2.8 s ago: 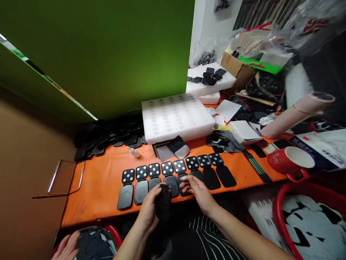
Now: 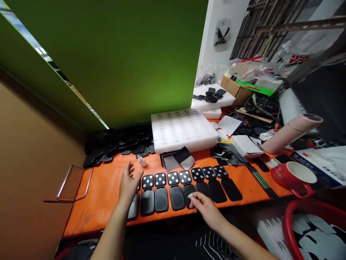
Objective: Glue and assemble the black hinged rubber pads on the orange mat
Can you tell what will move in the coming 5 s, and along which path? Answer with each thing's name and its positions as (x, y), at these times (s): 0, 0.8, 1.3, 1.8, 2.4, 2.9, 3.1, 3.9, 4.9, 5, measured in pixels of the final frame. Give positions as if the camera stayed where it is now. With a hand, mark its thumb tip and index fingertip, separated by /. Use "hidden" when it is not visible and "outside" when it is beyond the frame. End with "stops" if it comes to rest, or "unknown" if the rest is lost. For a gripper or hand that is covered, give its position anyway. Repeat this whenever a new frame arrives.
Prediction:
small white glue bottle: (142, 161) (210, 178) (236, 164) (234, 164) (235, 165) (237, 167) (237, 168) (223, 166) (211, 167) (211, 168)
left hand: (143, 171)/(133, 164) (207, 196)/(204, 182) (233, 218)/(235, 197) (231, 215)/(233, 196) (230, 214)/(233, 196) (230, 213)/(233, 196) (230, 213)/(233, 195) (229, 214)/(232, 196) (216, 215)/(216, 198) (210, 214)/(211, 198)
right hand: (190, 197)/(188, 200) (216, 170)/(211, 182) (229, 159)/(228, 163) (228, 159)/(225, 165) (228, 160)/(226, 165) (230, 162)/(228, 168) (231, 162)/(229, 168) (216, 162)/(216, 169) (203, 164)/(204, 171) (202, 165)/(203, 171)

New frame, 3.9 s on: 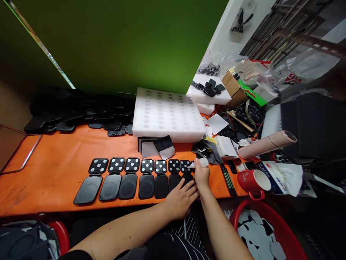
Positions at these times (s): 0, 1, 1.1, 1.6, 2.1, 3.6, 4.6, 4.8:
small white glue bottle: (201, 163) (189, 161) (189, 162) (189, 160) (182, 159) (159, 157) (144, 155) (143, 154)
left hand: (194, 207)/(201, 192) (182, 208)/(186, 192) (177, 207)/(181, 192) (173, 203)/(179, 191) (174, 203)/(179, 191) (154, 198)/(160, 194) (143, 195)/(148, 194) (144, 195)/(148, 194)
right hand: (196, 158)/(193, 164) (183, 158)/(181, 164) (182, 158)/(180, 164) (183, 157)/(181, 164) (176, 157)/(174, 164) (150, 155)/(151, 162) (134, 153)/(134, 159) (133, 152)/(134, 158)

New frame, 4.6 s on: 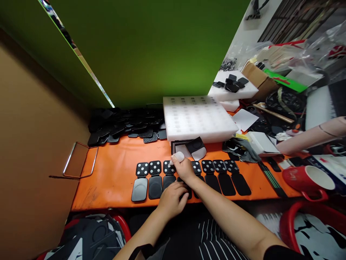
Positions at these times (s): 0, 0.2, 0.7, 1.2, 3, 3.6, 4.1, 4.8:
small white glue bottle: (178, 157) (177, 156) (161, 160) (160, 156) (200, 159) (214, 145) stops
left hand: (187, 194)/(190, 194) (187, 194)/(191, 193) (172, 190)/(174, 193) (172, 190)/(174, 194) unknown
right hand: (172, 156)/(172, 161) (171, 155)/(172, 161) (155, 161)/(158, 165) (154, 157)/(157, 162) (201, 153)/(200, 158) (219, 141)/(216, 144) (231, 147)/(230, 143) (250, 164)/(254, 169)

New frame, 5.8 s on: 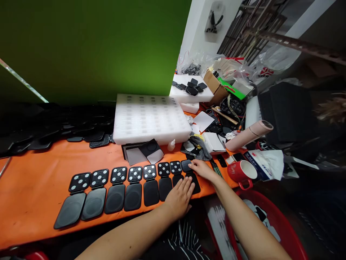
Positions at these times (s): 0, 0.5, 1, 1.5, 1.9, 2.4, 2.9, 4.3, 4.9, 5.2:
black square rubber cover: hidden hidden hidden hidden hidden hidden (197, 151) (174, 168) stops
left hand: (194, 206)/(195, 184) (193, 205)/(194, 184) (193, 203)/(194, 184) (192, 207)/(194, 185) (194, 210)/(197, 188) (184, 209)/(189, 194) (184, 207)/(188, 196) (185, 205)/(186, 186) stops
right hand: (189, 165)/(194, 168) (188, 165)/(193, 168) (189, 166)/(190, 169) (187, 165)/(184, 164) (185, 148)/(189, 147) (192, 145)/(192, 146) (200, 151)/(201, 153) (179, 165)/(181, 170) stops

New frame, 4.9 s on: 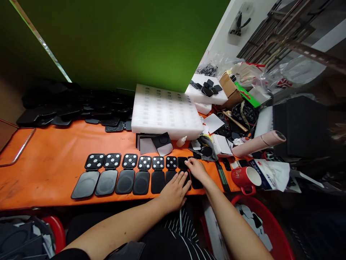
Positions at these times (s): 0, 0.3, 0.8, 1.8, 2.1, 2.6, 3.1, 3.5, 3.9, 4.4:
black square rubber cover: hidden hidden hidden (206, 151) (196, 158) (185, 157) (171, 162) stops
left hand: (188, 199)/(191, 181) (188, 199)/(191, 181) (187, 198)/(191, 181) (184, 202)/(188, 188) (178, 200)/(180, 182) stops
right hand: (186, 161)/(188, 166) (185, 161)/(187, 165) (184, 162)/(186, 163) (209, 155)/(211, 157) (197, 161)/(200, 167) (186, 159)/(190, 164) (175, 162)/(181, 167) (175, 162)/(180, 167) (174, 162)/(178, 168) (174, 161)/(176, 166)

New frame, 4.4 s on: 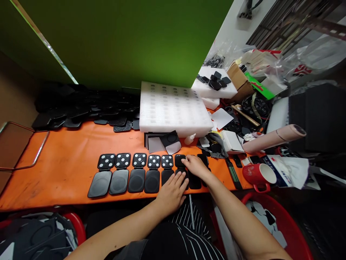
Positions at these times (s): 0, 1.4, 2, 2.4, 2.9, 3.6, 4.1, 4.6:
black square rubber cover: hidden hidden hidden hidden hidden (203, 153) (166, 161) (166, 161)
left hand: (187, 196)/(188, 179) (186, 196)/(188, 179) (187, 196)/(189, 179) (195, 200)/(197, 180) (194, 200)/(197, 178) (170, 191)/(175, 182) stops
right hand: (182, 159)/(185, 164) (181, 159)/(187, 163) (182, 165)/(178, 163) (195, 173)/(188, 165) (207, 153)/(203, 151) (204, 152)/(208, 159) (168, 160)/(174, 165) (168, 160)/(174, 165)

